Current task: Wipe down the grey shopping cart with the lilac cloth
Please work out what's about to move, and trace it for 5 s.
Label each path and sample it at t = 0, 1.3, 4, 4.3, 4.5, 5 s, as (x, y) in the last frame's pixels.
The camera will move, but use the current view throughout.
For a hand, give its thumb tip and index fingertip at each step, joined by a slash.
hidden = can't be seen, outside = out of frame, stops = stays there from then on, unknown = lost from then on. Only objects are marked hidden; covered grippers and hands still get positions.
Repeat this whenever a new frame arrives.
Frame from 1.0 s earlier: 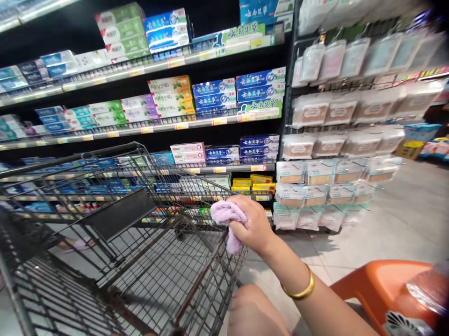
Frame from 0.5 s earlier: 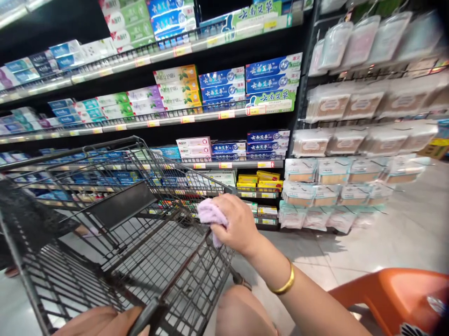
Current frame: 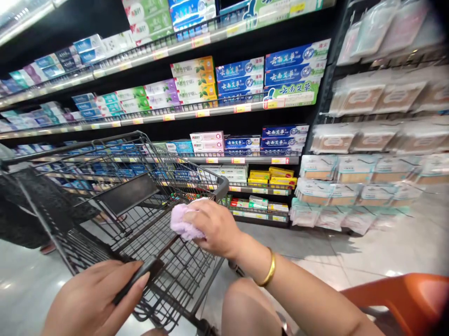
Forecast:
lilac cloth: (184, 220) (144, 261) (214, 234) (218, 253) (215, 230) (213, 229)
grey wire shopping cart: (130, 229) (61, 278) hidden (164, 232) (166, 233) (163, 230)
left hand: (141, 278)/(143, 268) outside/(78, 297) unknown
right hand: (196, 228)/(186, 214) (151, 274)/(138, 257) (214, 248)/(212, 232) (220, 264)/(215, 246) (217, 240)/(213, 224) (216, 240)/(212, 225)

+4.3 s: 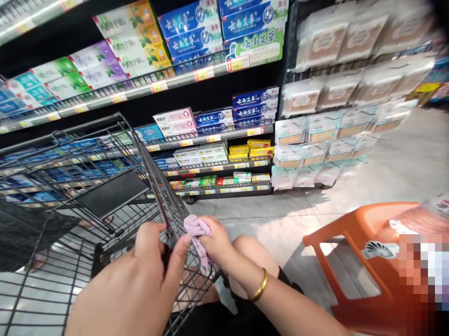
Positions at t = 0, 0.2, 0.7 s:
lilac cloth: (197, 231) (186, 212) (185, 211)
left hand: (167, 253)/(174, 236) (170, 259)/(178, 245) (165, 265)/(182, 251)
right hand: (201, 240)/(193, 226) (189, 221)/(183, 207) (190, 221)/(183, 208)

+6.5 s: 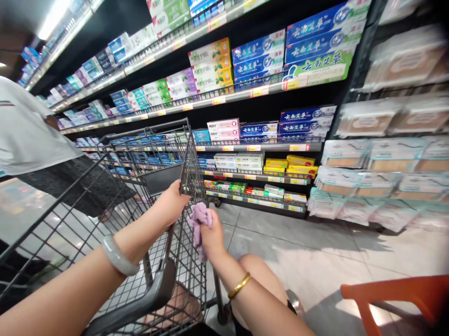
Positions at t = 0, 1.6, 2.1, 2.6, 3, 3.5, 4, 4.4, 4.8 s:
lilac cloth: (200, 218) (169, 189) (151, 185) (164, 199) (159, 194) (138, 221) (161, 239) (180, 233) (202, 220)
grey wire shopping cart: (144, 233) (120, 229) (107, 232) (97, 214) (128, 220) (103, 241) (94, 258) (112, 250) (139, 230)
left hand: (191, 197)/(190, 188) (155, 204)/(160, 185) (136, 212)/(140, 190) (166, 172)/(159, 179) (146, 181)/(139, 192) (113, 223)/(104, 239) (111, 251)/(84, 276) (121, 242)/(93, 266) (126, 229)/(106, 247)
right hand: (202, 224)/(199, 212) (172, 197)/(169, 187) (156, 194)/(151, 185) (163, 203)/(158, 193) (162, 203)/(155, 195) (144, 230)/(133, 225) (160, 253)/(158, 250) (178, 248)/(178, 245) (202, 231)/(201, 228)

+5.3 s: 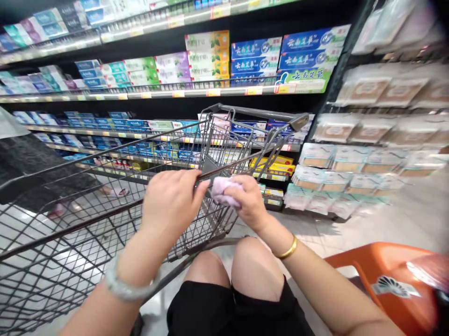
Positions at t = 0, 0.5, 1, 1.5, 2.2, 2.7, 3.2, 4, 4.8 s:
lilac cloth: (224, 190) (249, 176) (241, 190) (230, 207) (242, 190) (284, 146) (290, 132) (243, 203) (231, 224)
grey wire shopping cart: (137, 210) (158, 194) (160, 195) (156, 200) (150, 198) (157, 192) (161, 189) (160, 194) (158, 195)
left hand: (207, 184)/(199, 174) (227, 168)/(210, 179) (226, 169)/(209, 177) (227, 168)/(210, 177) (226, 167)/(210, 179) (224, 168)/(208, 180) stops
right hand: (225, 197)/(221, 194) (249, 185)/(245, 181) (242, 198)/(238, 195) (231, 214)/(228, 213) (245, 195)/(240, 192) (286, 157)/(281, 148) (296, 141)/(292, 130) (249, 209)/(241, 204) (233, 229)/(223, 229)

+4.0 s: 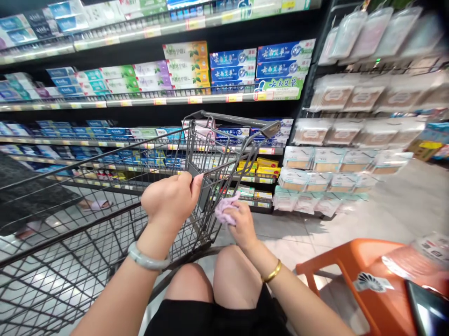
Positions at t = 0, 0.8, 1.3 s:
lilac cloth: (225, 210) (214, 232) (216, 222)
grey wire shopping cart: (126, 210) (123, 212) (115, 213)
right hand: (231, 216)/(223, 212) (217, 238)/(206, 238) (224, 230)/(212, 224)

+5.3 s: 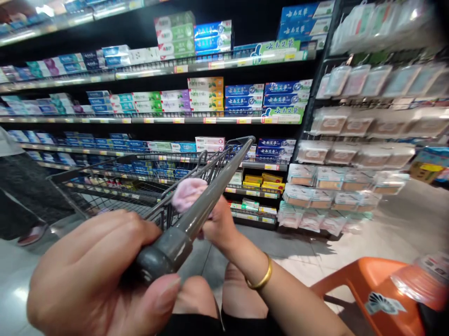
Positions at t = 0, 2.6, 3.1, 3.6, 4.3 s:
lilac cloth: (188, 195) (168, 186) (173, 170) (160, 174) (204, 159)
grey wire shopping cart: (154, 201) hidden hidden (146, 216) (140, 208)
right hand: (199, 214)/(186, 207) (162, 206)/(159, 189) (168, 180)/(165, 169) (146, 186)/(145, 173) (195, 159)/(193, 155)

